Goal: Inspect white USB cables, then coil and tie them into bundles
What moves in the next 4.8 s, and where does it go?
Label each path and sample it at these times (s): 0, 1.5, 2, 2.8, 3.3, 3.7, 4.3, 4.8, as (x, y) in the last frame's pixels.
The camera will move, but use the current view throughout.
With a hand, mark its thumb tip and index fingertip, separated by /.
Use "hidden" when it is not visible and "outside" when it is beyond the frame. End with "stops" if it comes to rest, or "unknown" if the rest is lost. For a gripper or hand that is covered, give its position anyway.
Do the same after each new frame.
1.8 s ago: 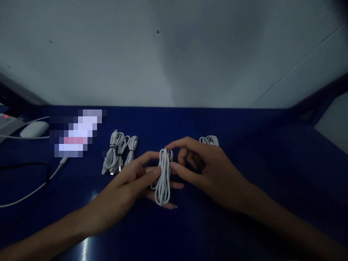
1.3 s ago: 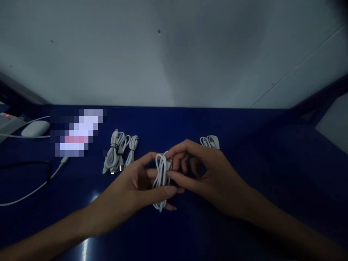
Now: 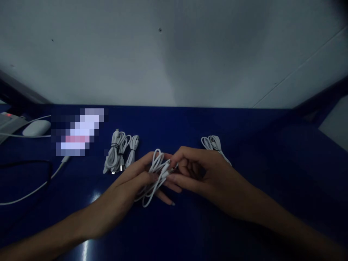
white USB cable: (156, 176) (159, 176) (161, 175) (161, 177) (163, 174) (165, 168) (170, 162) (167, 163)
left hand: (163, 172)/(175, 159) (161, 175)/(178, 161) (162, 176)/(177, 164) (157, 158)/(179, 157) (164, 168)/(166, 145) (160, 160)/(170, 158) (149, 147)/(157, 153) (149, 146)/(159, 149)
right hand: (167, 178)/(169, 177) (170, 171)/(171, 154) (169, 173)/(165, 164) (172, 160)/(173, 154) (173, 152)/(167, 176) (175, 150)/(172, 166) (186, 137)/(181, 150) (189, 136)/(184, 149)

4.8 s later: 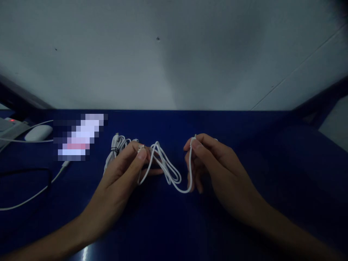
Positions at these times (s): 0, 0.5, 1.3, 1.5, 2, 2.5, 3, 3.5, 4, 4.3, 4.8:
white USB cable: (167, 166) (166, 164) (166, 167) (166, 167) (162, 163) (162, 163) (165, 164) (168, 156) (168, 158) stops
left hand: (149, 149)/(160, 152) (147, 148)/(155, 152) (147, 154)/(153, 150) (145, 154)/(154, 158) (143, 148)/(152, 155) unknown
right hand: (189, 139)/(184, 152) (194, 133)/(188, 148) (193, 136)/(191, 161) (209, 122)/(208, 145) (181, 144)/(183, 167) (171, 159)/(169, 179) (178, 154)/(176, 180) (185, 141)/(184, 159) (181, 147)/(174, 161) (179, 148)/(173, 167) (183, 143)/(176, 165)

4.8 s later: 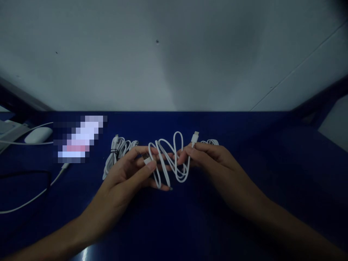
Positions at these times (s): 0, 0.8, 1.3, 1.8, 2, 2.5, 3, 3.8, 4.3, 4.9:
white USB cable: (170, 160) (170, 166) (169, 174) (166, 181) (169, 178) (177, 171) (177, 175) (180, 184) (176, 181) (175, 182)
left hand: (156, 162)/(162, 153) (164, 170)/(164, 168) (168, 171)/(168, 171) (167, 173)/(156, 174) (163, 167)/(160, 162) (160, 159)/(161, 153) (162, 161)/(166, 156) (169, 170)/(174, 163) (167, 168)/(172, 161) (167, 167)/(172, 159)
right hand: (184, 144)/(177, 166) (188, 141)/(188, 170) (180, 151)/(170, 186) (170, 162)/(151, 190) (174, 157)/(156, 185) (182, 147)/(169, 178) (179, 156)/(161, 179) (175, 161)/(180, 196) (174, 164)/(176, 193) (174, 163)/(174, 191)

